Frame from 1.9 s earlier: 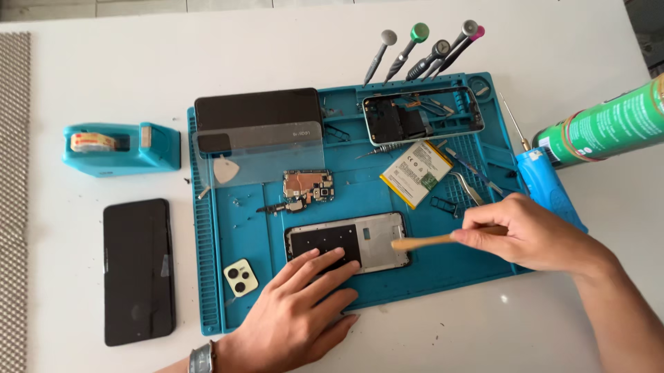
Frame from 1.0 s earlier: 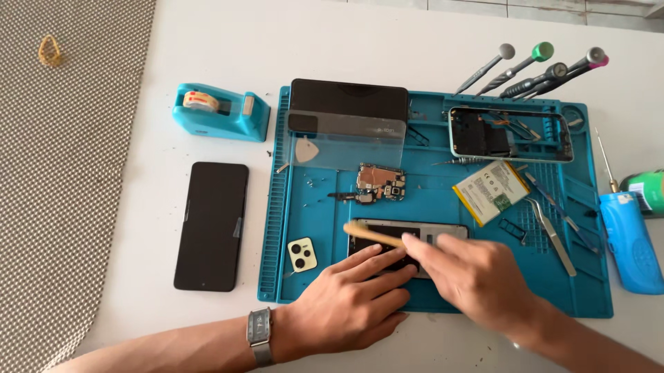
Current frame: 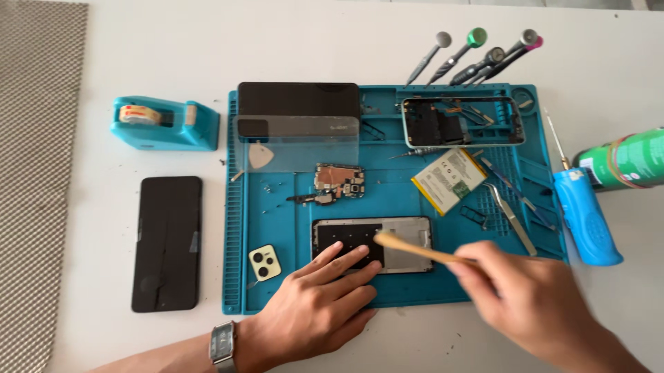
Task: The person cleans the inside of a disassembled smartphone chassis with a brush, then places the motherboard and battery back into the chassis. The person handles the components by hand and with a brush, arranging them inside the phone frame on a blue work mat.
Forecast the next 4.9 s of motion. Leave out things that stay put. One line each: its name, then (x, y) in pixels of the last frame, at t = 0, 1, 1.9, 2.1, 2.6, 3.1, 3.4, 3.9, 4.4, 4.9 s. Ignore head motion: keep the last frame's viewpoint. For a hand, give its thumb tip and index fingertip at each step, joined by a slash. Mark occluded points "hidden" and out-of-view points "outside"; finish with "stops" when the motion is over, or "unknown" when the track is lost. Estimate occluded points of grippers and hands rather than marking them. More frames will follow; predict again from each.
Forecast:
bamboo toothbrush: (442, 257) (420, 244) (408, 235) (423, 226) (496, 209) (479, 257) (488, 253) (449, 261) (452, 255) (490, 251)
left hand: (369, 318)/(369, 296) (369, 317)/(367, 296) (368, 315)/(368, 291) (369, 315)/(367, 292) (369, 312)/(367, 289) (367, 310)/(365, 289) (369, 307)/(366, 261) (367, 306)/(355, 236) (367, 309)/(345, 229) (367, 315)/(365, 250)
right hand: (454, 270)/(464, 259) (434, 256)/(442, 242) (414, 240)/(425, 238) (431, 223)/(454, 237) (513, 189)/(536, 214) (481, 235)/(509, 240) (491, 227)/(512, 236) (450, 239)/(473, 254) (446, 239)/(471, 251) (494, 233)/(505, 240)

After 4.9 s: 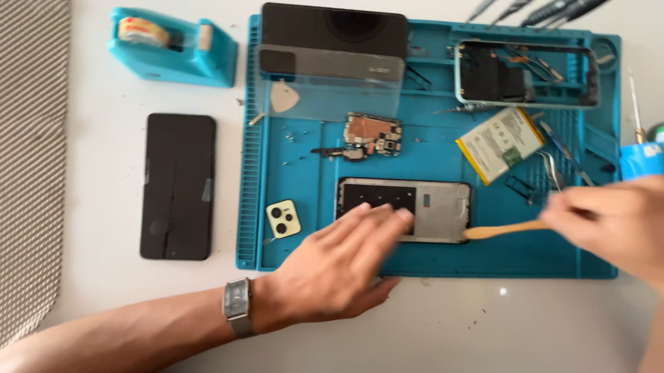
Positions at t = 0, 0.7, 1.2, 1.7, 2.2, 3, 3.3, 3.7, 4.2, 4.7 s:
bamboo toothbrush: (534, 225) (403, 195) (389, 226) (400, 200) (397, 211) (393, 210) (394, 210) (393, 210) (393, 210) (433, 173)
left hand: (392, 283)/(399, 214) (408, 340)/(409, 291) (399, 339)/(406, 290) (401, 344)/(408, 295) (398, 321)/(407, 291) (400, 314)/(407, 289) stops
right hand: (544, 206)/(555, 215) (406, 170)/(439, 190) (400, 189)/(437, 213) (405, 176)/(437, 192) (397, 194)/(422, 197) (393, 193)/(418, 196) (393, 193)/(418, 196) (394, 194)/(418, 195) (393, 194)/(417, 195) (418, 211)/(448, 172)

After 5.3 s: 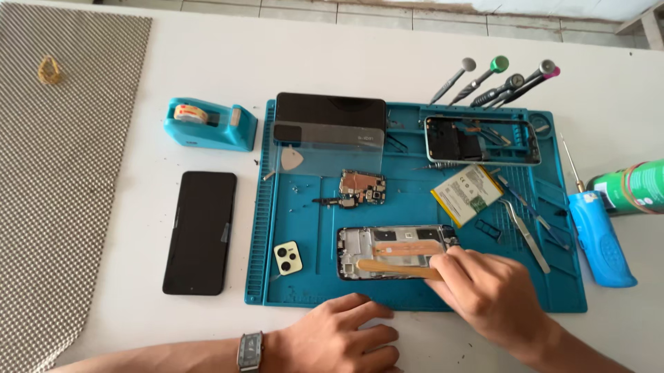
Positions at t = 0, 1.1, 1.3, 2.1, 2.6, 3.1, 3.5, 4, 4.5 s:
bamboo toothbrush: (423, 273) (456, 256) (457, 242) (426, 314) (438, 280) (477, 266) (491, 282) (504, 268) (501, 272)
phone chassis with metal plate: (397, 253) (397, 253) (397, 253) (395, 268) (395, 265) (389, 267) (387, 269) (389, 265) (382, 271)
right hand: (426, 282)/(439, 264) (447, 262)/(462, 268) (450, 256)/(459, 254) (433, 317)/(422, 295) (458, 294)/(430, 266) (487, 296)/(463, 269) (499, 285)/(477, 265) (506, 278)/(487, 257) (504, 276)/(491, 256)

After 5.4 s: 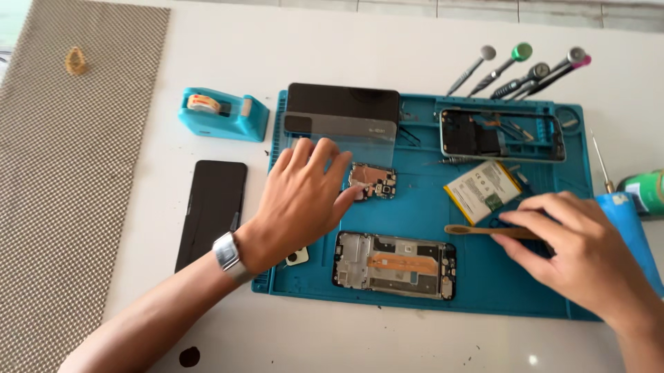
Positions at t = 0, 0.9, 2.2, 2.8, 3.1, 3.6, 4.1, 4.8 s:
motherboard with copper shield: (372, 181) (355, 212) (340, 257) (345, 253) (348, 255) (353, 255) (354, 260) (356, 263)
left hand: (363, 194)/(345, 160) (357, 192)/(372, 184) (339, 245)/(333, 227) (340, 241)/(351, 216) (341, 240)/(355, 216) (340, 242)/(353, 226) (343, 245)/(351, 229) (341, 249)/(349, 234)
right hand: (502, 245)/(508, 219) (492, 250)/(496, 230) (364, 241)/(368, 234) (366, 242)/(369, 233) (366, 242)/(367, 232) (371, 235)/(369, 225) (372, 236)/(371, 230) (371, 237)/(373, 234)

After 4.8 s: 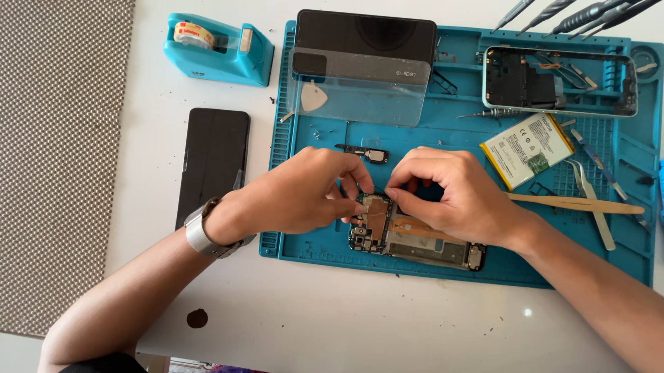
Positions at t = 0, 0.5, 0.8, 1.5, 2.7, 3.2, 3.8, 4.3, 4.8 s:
left hand: (354, 211)/(364, 192) (355, 207)/(364, 195) (356, 210)/(364, 196) (362, 213)/(367, 197) (357, 216)/(362, 201) (358, 217)/(364, 201) (364, 238)/(365, 200) (363, 251)/(359, 204) (364, 249)/(358, 205)
right hand: (391, 198)/(393, 195) (387, 206)/(392, 197) (385, 213)/(395, 204) (392, 210)/(397, 205) (403, 233)/(401, 233) (413, 235)/(398, 235) (413, 233)/(397, 233) (416, 231)/(397, 232) (413, 234)/(398, 237)

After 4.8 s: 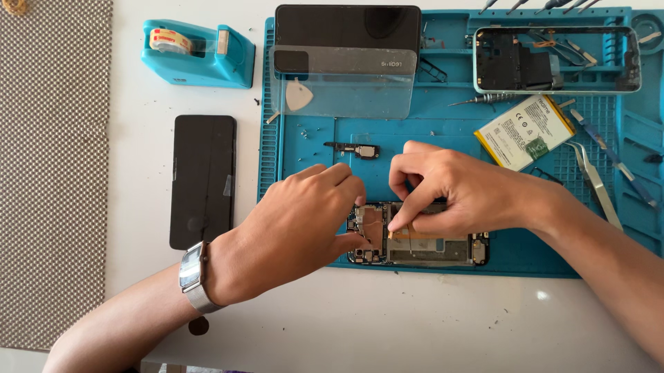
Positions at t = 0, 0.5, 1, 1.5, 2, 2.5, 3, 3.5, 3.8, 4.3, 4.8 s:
phone chassis with metal plate: (418, 234) (418, 234) (418, 234) (418, 234) (418, 234) (418, 234) (403, 241) (404, 242) (407, 240) (408, 248) (425, 235)
motherboard with copper shield: (366, 232) (369, 234) (370, 234) (371, 235) (367, 235) (365, 237) (362, 241) (361, 243) (359, 242) (365, 246) (386, 232)
left hand: (360, 251)/(352, 206) (354, 276)/(352, 226) (364, 268)/(354, 222) (361, 259)/(352, 224) (351, 259)/(356, 205) (351, 256)/(354, 200) (346, 259)/(351, 205) (332, 272)/(356, 207) (337, 266)/(356, 201) (344, 272)/(358, 203) (366, 239)/(358, 218)
right hand: (411, 232)/(395, 237) (415, 229)/(394, 236) (414, 229)/(395, 237) (414, 231)/(392, 237) (406, 237)/(387, 232) (388, 272)/(373, 243) (371, 278)/(363, 220) (375, 278)/(362, 221) (372, 278)/(361, 219) (381, 290)/(366, 206) (381, 265)/(397, 207)

